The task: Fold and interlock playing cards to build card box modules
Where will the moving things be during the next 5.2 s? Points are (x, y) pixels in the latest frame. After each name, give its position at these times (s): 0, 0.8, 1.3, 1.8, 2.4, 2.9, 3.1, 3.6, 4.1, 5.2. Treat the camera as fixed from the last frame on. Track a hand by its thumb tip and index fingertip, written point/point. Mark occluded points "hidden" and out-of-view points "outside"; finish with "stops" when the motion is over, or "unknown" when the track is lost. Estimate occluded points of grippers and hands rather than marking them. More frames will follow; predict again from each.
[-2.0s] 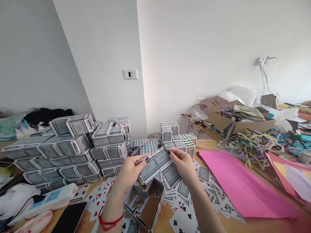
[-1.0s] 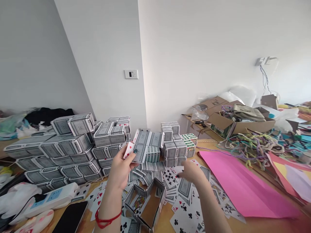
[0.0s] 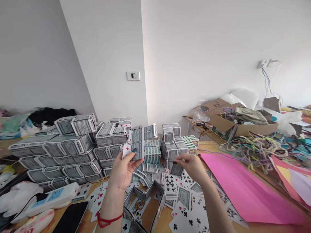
interlocked playing-card module: (138, 140) (148, 144) (147, 144) (149, 144) (150, 145) (151, 146) (152, 146) stops
diamond face card: (177, 168) (165, 155) (164, 153) (164, 153) (165, 157) (164, 158) (164, 158) (165, 159) (168, 159) (167, 157)
left hand: (135, 153)/(133, 150) (143, 153)/(140, 145) (143, 153)/(140, 145) (143, 153)/(141, 146) (143, 153)/(141, 146) (143, 153)/(141, 147) (143, 154)/(142, 147) (144, 154)/(144, 146) (148, 154)/(147, 145) (148, 153)/(146, 145)
right hand: (177, 161)/(175, 163) (174, 155)/(175, 154) (173, 154)/(172, 156) (174, 153)/(173, 156) (172, 154)/(170, 158) (171, 156)/(166, 160) (171, 155)/(166, 158) (172, 155)/(167, 156) stops

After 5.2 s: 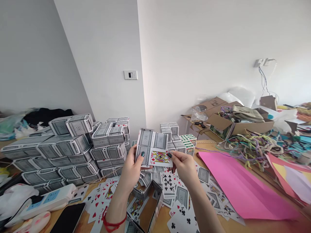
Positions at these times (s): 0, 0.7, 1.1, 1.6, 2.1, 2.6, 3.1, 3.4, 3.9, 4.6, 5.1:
interlocked playing-card module: (151, 146) (152, 146) (154, 146) (156, 147) (160, 149) (162, 147) (158, 149) (156, 147) (150, 144) (148, 144) (155, 146)
diamond face card: (161, 157) (161, 157) (162, 158) (161, 158) (163, 160) (166, 159) (162, 159) (160, 156) (154, 155) (153, 158) (156, 157)
left hand: (145, 153)/(143, 145) (144, 154)/(143, 145) (147, 154)/(146, 146) (148, 154)/(147, 145) (151, 156)/(152, 146) (152, 155)/(153, 146) (149, 156)/(150, 148) (148, 155)/(148, 149) (148, 154)/(147, 148) (149, 153)/(150, 149) (156, 155)/(153, 150)
right hand: (170, 154)/(164, 155) (169, 154)/(163, 155) (168, 154)/(163, 155) (167, 154)/(162, 157) (164, 154)/(162, 162) (167, 153)/(164, 158) (163, 155)/(160, 160) (163, 157)/(159, 157) (157, 171)/(158, 149) (158, 158)/(153, 163) (156, 159)/(158, 169)

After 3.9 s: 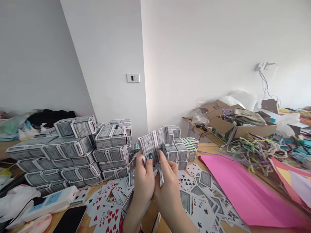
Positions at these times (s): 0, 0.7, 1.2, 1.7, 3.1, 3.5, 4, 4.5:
interlocked playing-card module: (153, 146) (151, 147) (159, 148) (154, 152) hidden (147, 151) (144, 158) (141, 162)
nine of clubs card: (171, 187) (171, 187) (171, 187) (171, 187) (171, 187) (169, 186) (168, 182) (171, 157)
left hand: (151, 156)/(151, 150) (152, 155)/(153, 152) (159, 157)/(156, 153) (157, 160)/(153, 157) unknown
right hand: (160, 174)/(161, 151) (162, 161)/(157, 165) (159, 161)/(161, 172) (157, 166)/(161, 178) (176, 179)/(174, 172) (173, 201)/(170, 177) (175, 176)/(172, 175) (179, 156)/(182, 167)

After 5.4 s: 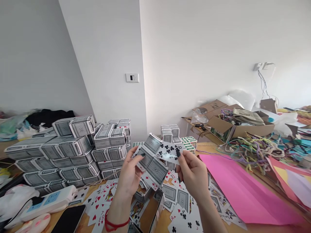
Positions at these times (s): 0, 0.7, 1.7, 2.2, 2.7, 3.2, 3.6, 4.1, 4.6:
interlocked playing-card module: (152, 163) (152, 166) (160, 171) (160, 173) (155, 172) (159, 166) stops
nine of clubs card: (169, 153) (166, 153) (169, 154) (170, 157) (165, 161) (169, 158) (168, 159) (165, 162) (165, 160)
left hand: (143, 154)/(139, 146) (140, 154)/(138, 143) (150, 157)/(148, 146) (150, 158)/(149, 148) (151, 159)/(149, 152) (150, 158)/(149, 154) (149, 157)/(148, 155) (151, 160)/(152, 156) (149, 159)/(152, 160)
right hand: (179, 154)/(179, 164) (175, 153)/(174, 159) (171, 155)/(171, 162) (168, 158)/(173, 169) (163, 161)/(166, 172) (168, 159)/(173, 170) (168, 160)/(169, 169) (169, 161)/(163, 163) (171, 161)/(172, 169)

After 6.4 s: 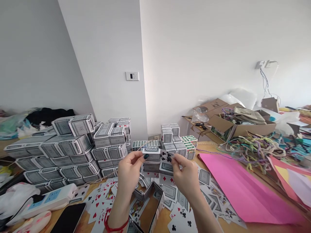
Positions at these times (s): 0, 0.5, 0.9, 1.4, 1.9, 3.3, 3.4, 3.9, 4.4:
interlocked playing-card module: (156, 165) (160, 168) (161, 168) (161, 167) (161, 167) (162, 175) (162, 175) (160, 173) (156, 171)
left hand: (145, 155)/(144, 155) (149, 156)/(148, 152) (150, 157)/(149, 153) (149, 156)/(147, 155) (148, 159)/(148, 160) (150, 158)/(150, 158) (150, 159)/(150, 158) (153, 160)/(153, 158) (156, 162)/(157, 156)
right hand: (173, 158)/(176, 170) (175, 160)/(180, 169) (176, 160)/(184, 168) (175, 156)/(176, 165) (172, 157)/(173, 165) (167, 160)/(171, 167) (167, 160)/(171, 167) (170, 160)/(173, 170) (170, 162)/(164, 157)

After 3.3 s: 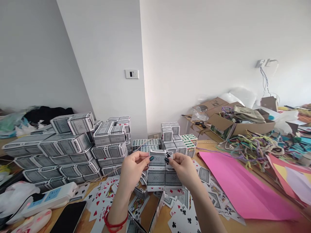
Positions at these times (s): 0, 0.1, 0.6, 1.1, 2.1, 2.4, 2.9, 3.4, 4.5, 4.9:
interlocked playing-card module: (162, 173) (163, 174) (161, 171) (157, 169) (154, 165) (157, 181) (158, 183) (157, 178) (154, 179) (157, 175)
nine of clubs card: (169, 158) (169, 158) (169, 157) (162, 158) (157, 158) (154, 166) (158, 170) (158, 165) hidden hidden
left hand: (150, 157)/(150, 156) (150, 157)/(150, 156) (153, 158)/(153, 157) (156, 161)/(158, 154) (152, 155)/(154, 152) (149, 157)/(152, 156) (156, 160)/(158, 162) (156, 160)/(159, 159) (149, 155)/(153, 153) (150, 162)/(155, 155)
right hand: (167, 159)/(171, 165) (168, 159)/(171, 165) (170, 159)/(173, 169) (170, 160)/(164, 155) (158, 173)/(153, 159) (163, 169)/(157, 169) (160, 179)/(172, 184) (159, 173)/(165, 178) (156, 171)/(162, 175) (165, 157)/(166, 166)

